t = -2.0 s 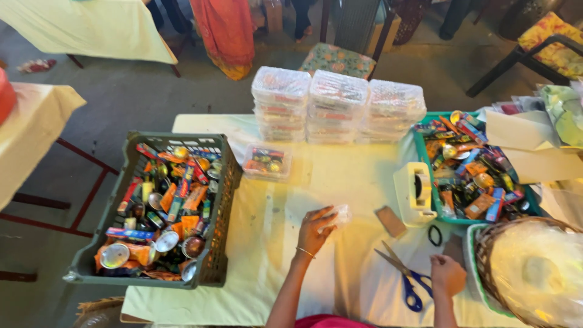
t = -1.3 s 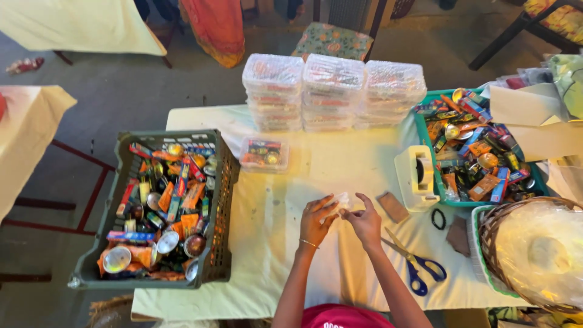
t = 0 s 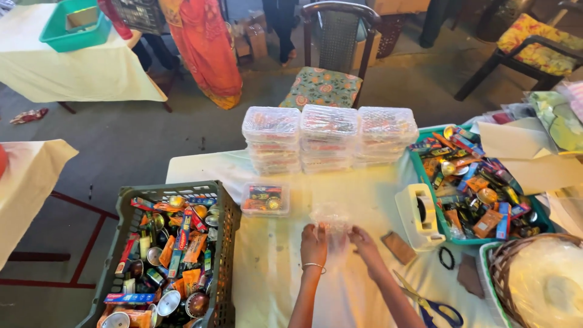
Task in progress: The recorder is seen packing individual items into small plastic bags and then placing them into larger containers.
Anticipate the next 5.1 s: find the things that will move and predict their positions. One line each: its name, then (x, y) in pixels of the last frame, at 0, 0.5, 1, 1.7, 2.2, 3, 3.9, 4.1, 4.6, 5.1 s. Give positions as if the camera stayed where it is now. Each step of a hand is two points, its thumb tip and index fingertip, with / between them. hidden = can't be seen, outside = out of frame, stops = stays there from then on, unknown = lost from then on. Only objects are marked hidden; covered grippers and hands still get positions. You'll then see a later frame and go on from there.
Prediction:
clear plastic box in plastic wrap: (334, 230) (346, 232) (352, 230) (355, 226) (350, 221) (353, 225) (347, 223) (345, 228) (342, 231) (346, 234)
left hand: (324, 228)/(313, 227) (339, 230)/(324, 228) (337, 220)/(330, 215) (352, 211)/(351, 208) (348, 203)/(351, 198) (345, 217)/(333, 202) (332, 204)/(333, 212) (294, 198)/(300, 202) (336, 248)/(321, 222) (342, 246)/(328, 223)
right hand: (351, 234)/(349, 229) (362, 236)/(366, 223) (369, 229)/(371, 215) (374, 219)/(376, 217) (353, 218)/(359, 205) (358, 221)/(365, 209) (353, 222)/(362, 212) (352, 225)/(361, 214) (365, 223)/(366, 203) (354, 248)/(353, 218)

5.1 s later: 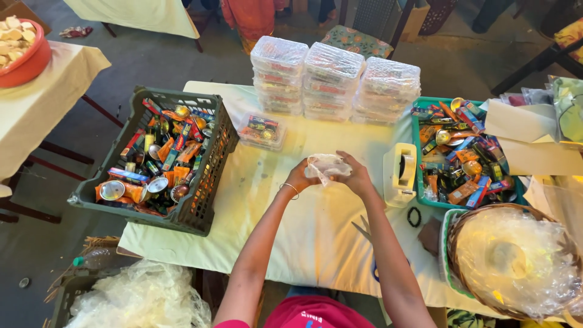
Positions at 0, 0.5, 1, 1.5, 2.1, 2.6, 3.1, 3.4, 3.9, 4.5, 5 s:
left hand: (323, 181)/(315, 158) (326, 165)/(317, 158) (326, 152)/(321, 150) (322, 161)/(313, 156) (330, 165)/(328, 157) (312, 136)/(310, 127) (325, 158)/(318, 149) (325, 161)/(322, 155) (322, 167)/(326, 162) (330, 165)/(334, 159) (330, 174)/(331, 162)
right hand: (330, 178)/(337, 152) (340, 160)/(337, 160) (329, 166)/(332, 161) (329, 162)/(334, 158) (332, 164)/(336, 160) (333, 168)/(336, 163) (336, 169)/(337, 165) (334, 168)/(336, 165) (334, 170)/(341, 162) (343, 168)/(342, 160) (340, 167)/(336, 163)

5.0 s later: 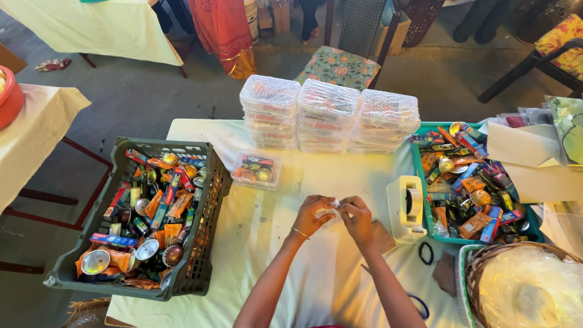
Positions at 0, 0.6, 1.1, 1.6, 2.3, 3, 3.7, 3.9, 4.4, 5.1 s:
clear plastic box in plastic wrap: (330, 214) (328, 210) (332, 210) (332, 209) (329, 203) (334, 202) (331, 197) stops
left hand: (333, 217)/(333, 204) (330, 210)/(329, 209) (331, 212)/(333, 202) (331, 210)/(333, 205) (329, 206)/(332, 195) (335, 204)/(334, 197) (333, 203)/(331, 199) (333, 202)/(329, 192) (333, 202)/(330, 188) (326, 202)/(335, 186)
right hand: (342, 210)/(338, 207) (418, 237)/(423, 224) (425, 214)/(418, 218) (416, 232)/(416, 233) (410, 246)/(414, 251) (342, 211)/(337, 217) (341, 206)/(340, 215) (341, 202)/(340, 212) (338, 195)/(335, 204) (338, 195)/(333, 198)

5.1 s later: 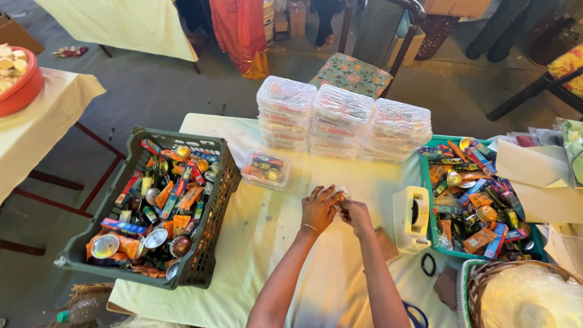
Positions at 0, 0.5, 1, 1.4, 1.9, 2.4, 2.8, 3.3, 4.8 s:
clear plastic box in plastic wrap: (337, 199) (333, 204) (333, 199) (332, 203) (335, 208) (326, 244) (323, 238) (371, 202) (423, 108)
left hand: (331, 207)/(342, 193) (337, 202)/(341, 190) (342, 198)/(338, 191) (340, 200)/(338, 193) (336, 211)/(341, 201) (322, 286)/(333, 280) (314, 291)/(327, 283) (313, 293)/(326, 282) (283, 187)/(285, 172)
right hand: (343, 202)/(338, 204) (340, 197)/(337, 208) (342, 199)/(337, 212) (338, 209)/(337, 226) (341, 234)/(338, 240) (336, 254)/(340, 233) (337, 249)/(314, 238) (373, 213)/(386, 191) (330, 260)/(334, 241)

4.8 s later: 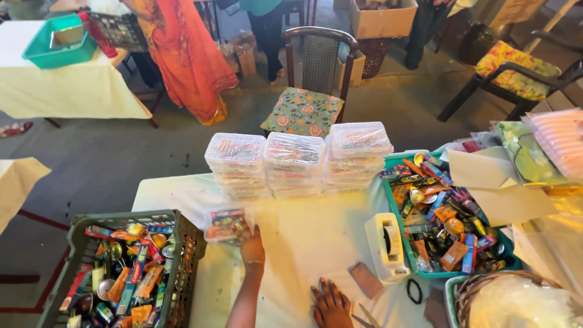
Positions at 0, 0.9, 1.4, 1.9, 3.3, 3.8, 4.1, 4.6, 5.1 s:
clear plastic box of colourful items: (228, 222) (297, 304) stops
thin clear plastic bag: hidden hidden hidden hidden outside outside (259, 319) (294, 285) (317, 292)
left hand: (251, 237)/(251, 220) outside/(295, 324) outside outside outside outside unknown
right hand: (313, 308)/(313, 286) (324, 297)/(326, 274) unknown

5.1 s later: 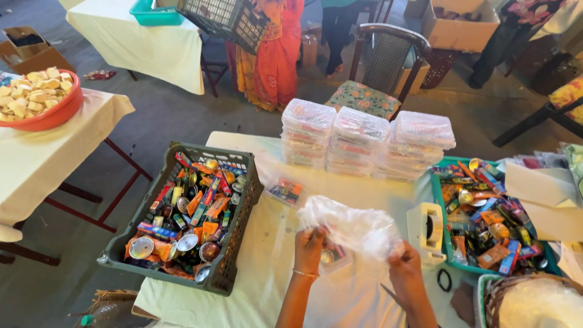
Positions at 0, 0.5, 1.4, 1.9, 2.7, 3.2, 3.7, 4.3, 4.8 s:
thin clear plastic bag: (350, 226) (331, 219) (331, 232) (333, 223) (354, 242) (370, 247) (350, 243) (325, 207) (327, 223)
left hand: (326, 229)/(333, 234) (282, 216)/(283, 197) (296, 224)/(282, 207) (286, 217)/(273, 199) (287, 237)/(286, 232) (344, 240)/(340, 218) (313, 239)/(320, 232) (341, 226)/(338, 213) (334, 222)/(339, 233)
right hand: (385, 252)/(383, 239) (378, 243)/(391, 234) (379, 252)/(363, 241) (392, 233)/(391, 228) (410, 249)/(411, 252) (402, 257)/(402, 255) (375, 241)/(384, 230) (357, 222)/(372, 206) (349, 225)/(353, 214)

